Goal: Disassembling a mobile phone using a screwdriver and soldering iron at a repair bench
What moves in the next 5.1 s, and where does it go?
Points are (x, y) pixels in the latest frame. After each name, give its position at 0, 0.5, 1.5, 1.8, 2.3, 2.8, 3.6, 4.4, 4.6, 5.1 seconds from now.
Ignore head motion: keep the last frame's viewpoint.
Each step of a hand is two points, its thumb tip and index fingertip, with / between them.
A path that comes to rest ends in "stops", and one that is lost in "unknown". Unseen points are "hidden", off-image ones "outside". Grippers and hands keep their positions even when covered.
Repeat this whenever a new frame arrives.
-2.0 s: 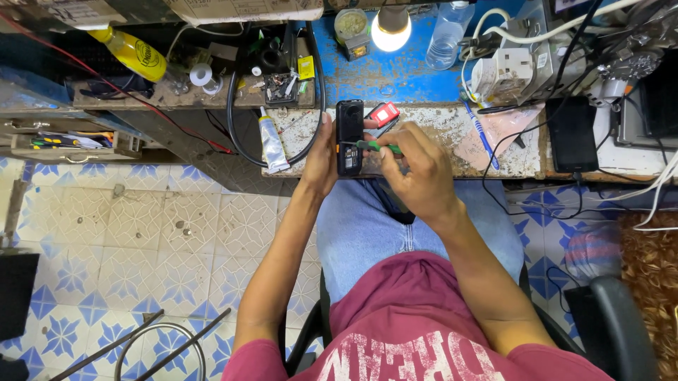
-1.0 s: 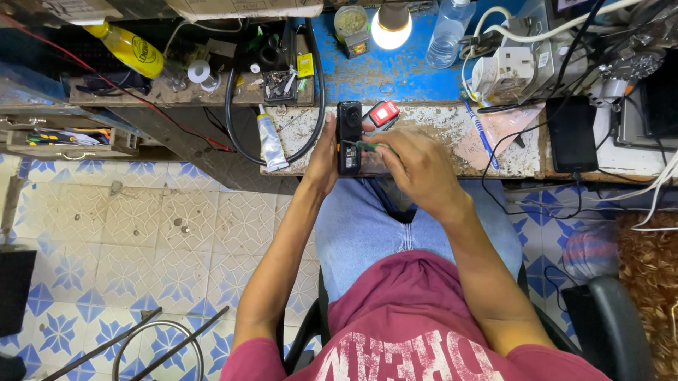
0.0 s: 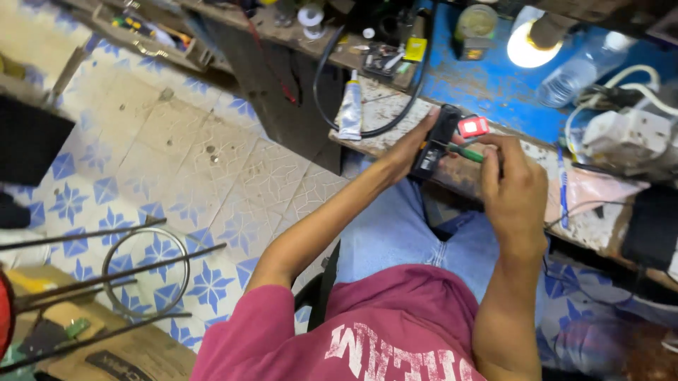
black mobile phone: (436, 143) (433, 136) (434, 139) (428, 137) (422, 145) (422, 141) (427, 137) (422, 136) stops
green-handled screwdriver: (472, 156) (473, 140) (463, 144) (470, 143) (482, 144) (489, 148) (472, 152) (463, 151) stops
left hand: (435, 109)/(460, 130) (430, 101)/(459, 122) (428, 99)/(458, 125) (421, 101)/(451, 122) (440, 116)/(453, 131) (434, 107)/(456, 126) (428, 101)/(457, 113) (422, 99)/(446, 112) (422, 103)/(443, 116) (422, 110)/(441, 121)
right hand: (490, 148)/(483, 138) (475, 138)/(489, 129) (473, 142)/(477, 136) (481, 149)/(485, 141) (489, 148)/(491, 139) (498, 151)/(502, 147) (482, 153)/(483, 153) (466, 154)/(456, 148) (472, 147)/(470, 141) (466, 147)/(462, 140)

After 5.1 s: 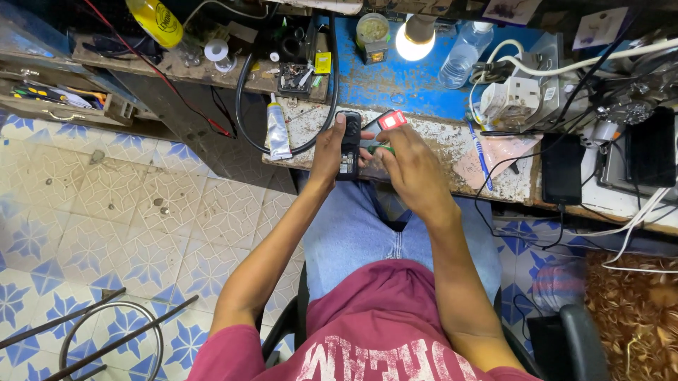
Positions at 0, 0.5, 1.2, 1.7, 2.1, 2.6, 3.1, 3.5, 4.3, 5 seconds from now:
black mobile phone: (347, 146) (349, 146) (347, 144) (347, 145) (348, 145) (347, 144) (349, 149) (354, 153) (361, 152) (363, 152)
green-handled screwdriver: (379, 148) (384, 148) (387, 143) (387, 145) (388, 143) (389, 143) (404, 132) (399, 138) (411, 134) (401, 133)
left hand: (340, 120)/(361, 126) (340, 121)/(363, 126) (336, 114)/(361, 118) (334, 114)/(362, 118) (334, 113)/(362, 118) (333, 112)/(363, 119) (347, 117)/(369, 130) (360, 124)/(378, 135) (373, 138)/(380, 127) (378, 137)/(382, 132)
right hand: (379, 145)/(376, 139) (386, 141)/(389, 136) (392, 143)/(389, 134) (393, 140)/(394, 133) (395, 141)/(393, 126) (394, 144)/(391, 137) (411, 137)/(408, 131) (402, 142)/(400, 135) (419, 137)/(416, 130) (411, 136)/(408, 130)

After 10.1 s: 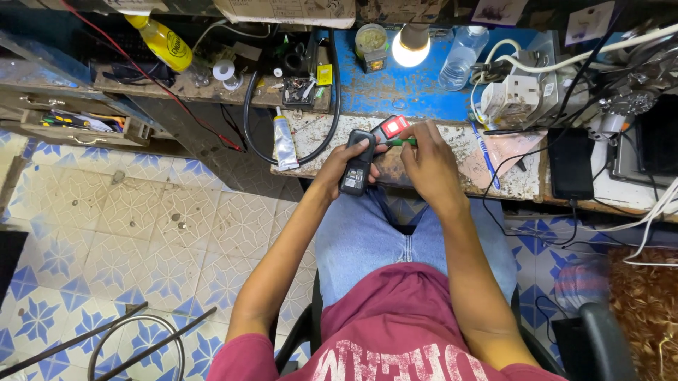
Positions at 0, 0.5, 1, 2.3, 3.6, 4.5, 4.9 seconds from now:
green-handled screwdriver: (399, 142) (408, 133) (409, 134) (410, 137) (414, 134) (408, 132) (409, 137)
left hand: (369, 139)/(383, 140) (370, 135)/(381, 134) (372, 138)/(382, 133) (381, 149)/(388, 137) (378, 145)/(385, 135) (373, 145)/(378, 133) (373, 143)/(380, 133)
right hand: (409, 146)/(404, 139) (421, 134)/(416, 130) (420, 133)/(418, 130) (411, 135)/(403, 126) (403, 136)/(410, 125) (412, 132)/(415, 124) (420, 129)/(417, 132)

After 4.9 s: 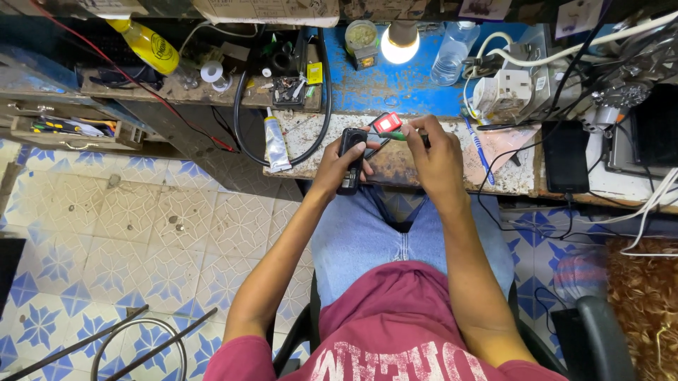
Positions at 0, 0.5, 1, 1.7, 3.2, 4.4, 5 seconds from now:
black mobile phone: (351, 161) (349, 160) (348, 159) (346, 151) (319, 154) (334, 150) (348, 146)
green-handled screwdriver: (399, 135) (406, 132) (401, 135) (422, 112) (419, 118) stops
left hand: (364, 142)/(372, 131) (362, 140)/(369, 133) (359, 139)/(371, 132) (345, 131)/(356, 135) (305, 130)/(313, 142) (345, 129)/(334, 133) (336, 128)/(346, 118)
right hand: (411, 126)/(408, 130) (413, 137)/(409, 128) (405, 141)/(401, 132) (412, 140)/(411, 125) (347, 170)/(331, 159) (358, 171)/(344, 160) (366, 158)/(356, 153)

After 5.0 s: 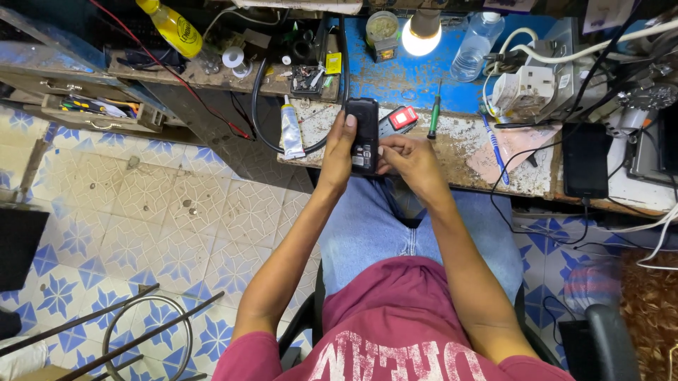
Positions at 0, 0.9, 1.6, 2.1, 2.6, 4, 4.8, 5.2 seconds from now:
black mobile phone: (362, 135) (371, 139) (375, 141) (384, 145) (391, 151) (354, 138) (353, 138) (337, 135)
left hand: (351, 116)/(362, 108) (397, 160)/(376, 133) (394, 158)/(379, 132) (404, 170)/(389, 136) (404, 178)/(398, 138) (370, 133)/(360, 123) (363, 127)/(361, 124) (329, 120)/(343, 112)
right hand: (379, 149)/(369, 143) (390, 144)/(384, 136) (391, 139)/(389, 120) (406, 138)/(397, 111) (416, 142)/(399, 125) (379, 158)/(364, 145) (381, 159)/(360, 137) (361, 153)/(348, 141)

